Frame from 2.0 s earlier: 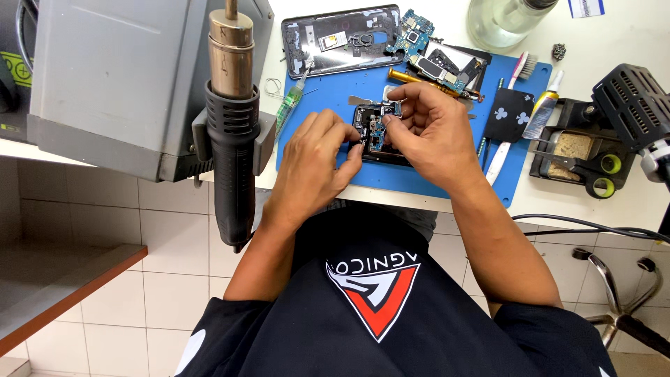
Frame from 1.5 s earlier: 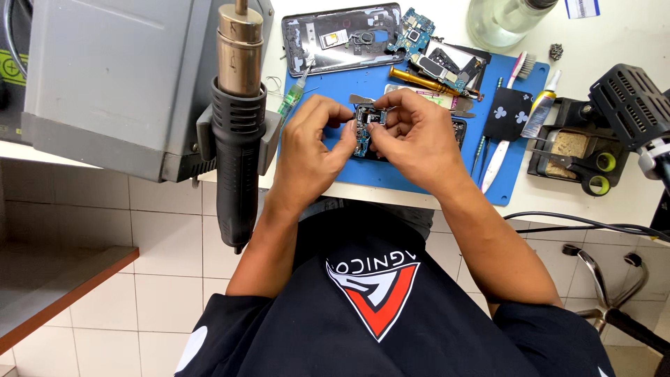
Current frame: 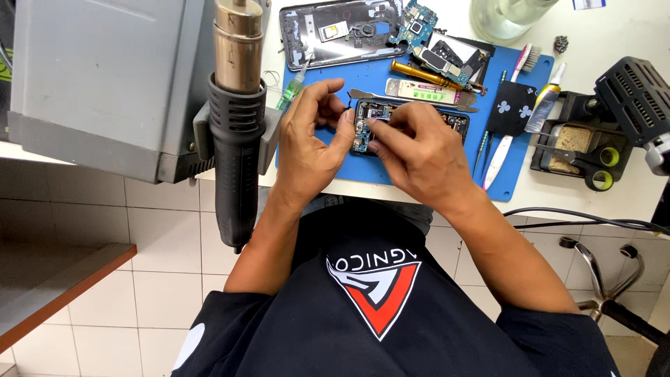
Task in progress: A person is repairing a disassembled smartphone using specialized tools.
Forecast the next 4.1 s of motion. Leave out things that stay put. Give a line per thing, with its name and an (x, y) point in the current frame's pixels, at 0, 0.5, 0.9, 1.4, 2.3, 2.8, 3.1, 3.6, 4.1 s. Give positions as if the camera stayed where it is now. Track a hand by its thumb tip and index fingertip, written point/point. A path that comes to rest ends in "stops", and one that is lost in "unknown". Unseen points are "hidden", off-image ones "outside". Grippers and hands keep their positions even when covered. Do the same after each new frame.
left hand: (350, 111)/(344, 81) (347, 112)/(328, 77) stops
right hand: (377, 135)/(373, 125) (366, 146)/(361, 128) (368, 152)/(364, 133) (367, 149)/(362, 135) (368, 141)/(364, 136) (359, 165)/(363, 141) (357, 156)/(357, 149) (367, 148)/(354, 143) (358, 163)/(352, 146)

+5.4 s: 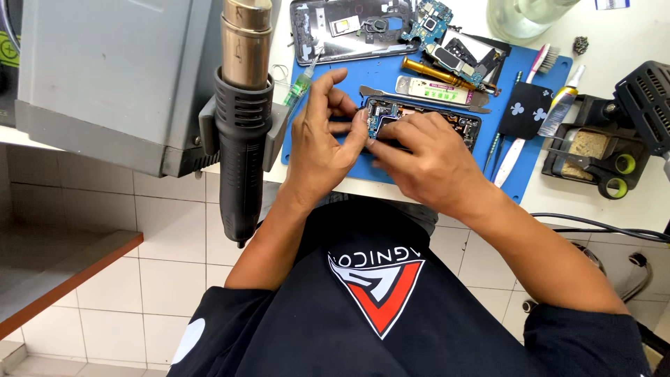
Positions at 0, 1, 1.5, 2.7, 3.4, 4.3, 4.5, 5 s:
small black flex connector: (362, 106) (384, 110) (385, 112) (367, 143) (367, 141) (369, 145) hidden hidden
left hand: (362, 113)/(346, 73) (377, 117)/(374, 86) (380, 117)/(377, 79) (345, 98)/(338, 59) (347, 98)/(338, 59) (359, 112)/(353, 79) (369, 129)/(366, 100) (366, 134)/(369, 95)
right hand: (371, 151)/(371, 141) (393, 121)/(391, 121) (390, 123)/(390, 121) (372, 147)/(377, 143) (375, 156)/(369, 140) (372, 161)/(373, 142) (373, 159)/(375, 142) (386, 145)/(389, 130)

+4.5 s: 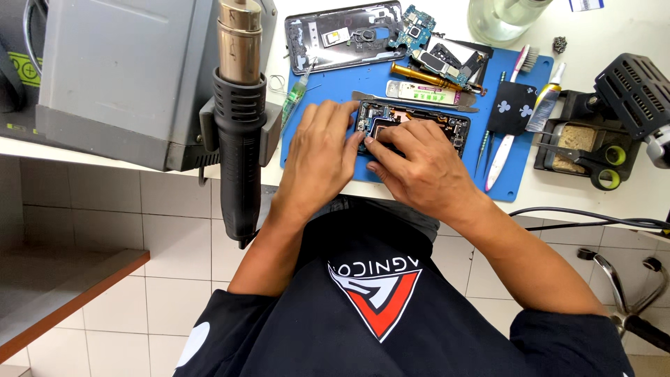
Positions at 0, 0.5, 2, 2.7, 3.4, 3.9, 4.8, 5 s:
right hand: (367, 158)/(368, 143) (379, 145)/(381, 130) (375, 154)/(378, 128) (375, 153)/(378, 126) (369, 148)/(378, 131) (373, 154)/(377, 128) (373, 154)/(380, 131) (370, 152)/(378, 134)

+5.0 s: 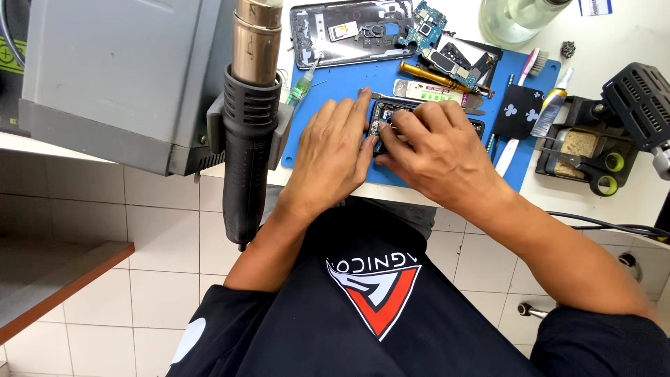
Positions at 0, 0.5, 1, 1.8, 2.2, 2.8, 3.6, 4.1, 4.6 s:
gold precision screwdriver: (434, 76) (434, 76) (434, 76) (434, 76) (434, 76) (433, 83) (495, 59) (495, 72) (480, 72)
left hand: (371, 141)/(370, 91) (371, 140)/(372, 89) (371, 139)/(372, 87) (373, 141)/(376, 94) (373, 128)/(376, 98) (362, 114)/(365, 86) (408, 132)/(402, 115) (407, 131)/(404, 115) (405, 123)/(393, 118)
right hand: (379, 152)/(388, 133) (382, 153)/(391, 126) (378, 157)/(385, 129) (365, 161)/(386, 123) (403, 105)/(421, 85) (412, 79)/(427, 77) (491, 63)/(495, 59) (486, 80)/(487, 75) (479, 75)/(480, 73)

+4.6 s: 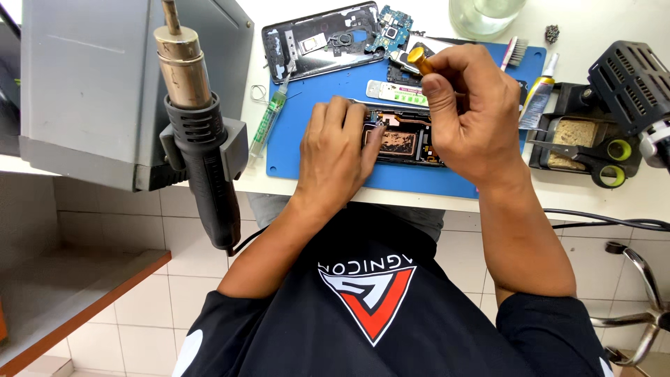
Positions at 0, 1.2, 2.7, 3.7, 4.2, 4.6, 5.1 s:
opened smartphone chassis: (396, 138) (400, 131) (407, 130) (407, 132) (399, 132) stops
gold precision screwdriver: (431, 71) (446, 96) (404, 143) (401, 141) (398, 117) (400, 109) (402, 96)
left hand: (377, 126)/(365, 122) (362, 114)/(352, 112) (370, 125)/(364, 117) (364, 120)/(363, 117) stops
right hand: (428, 75)/(435, 71) (436, 91)/(436, 88) (383, 151)/(370, 116) (390, 143)/(373, 116) (395, 115)/(381, 108) (391, 111)/(384, 108) (389, 112)/(414, 112)

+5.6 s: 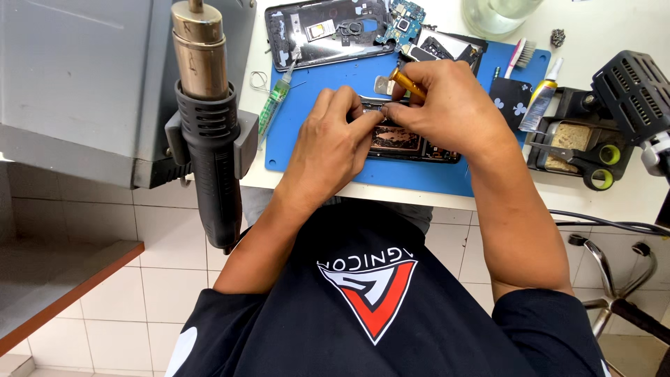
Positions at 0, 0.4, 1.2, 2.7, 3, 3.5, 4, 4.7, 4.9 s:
gold precision screwdriver: (412, 87) (419, 97) (398, 127) (487, 77) (483, 76) (477, 68) (471, 79) (482, 90) (482, 91)
left hand: (367, 121)/(374, 117) (367, 125)/(368, 123) (351, 119)/(368, 106) (410, 106)/(413, 89) (405, 103)/(409, 89) (410, 107)/(412, 94) (398, 109)/(403, 108) (375, 93)/(383, 109) (379, 93)/(384, 109)
right hand: (398, 107)/(411, 110) (403, 110)/(420, 113) (399, 127)/(384, 124) (517, 73)/(499, 58) (510, 73)/(492, 61) (506, 64)/(489, 52) (495, 78)/(478, 66) (483, 91)/(549, 44) (485, 92)/(558, 46)

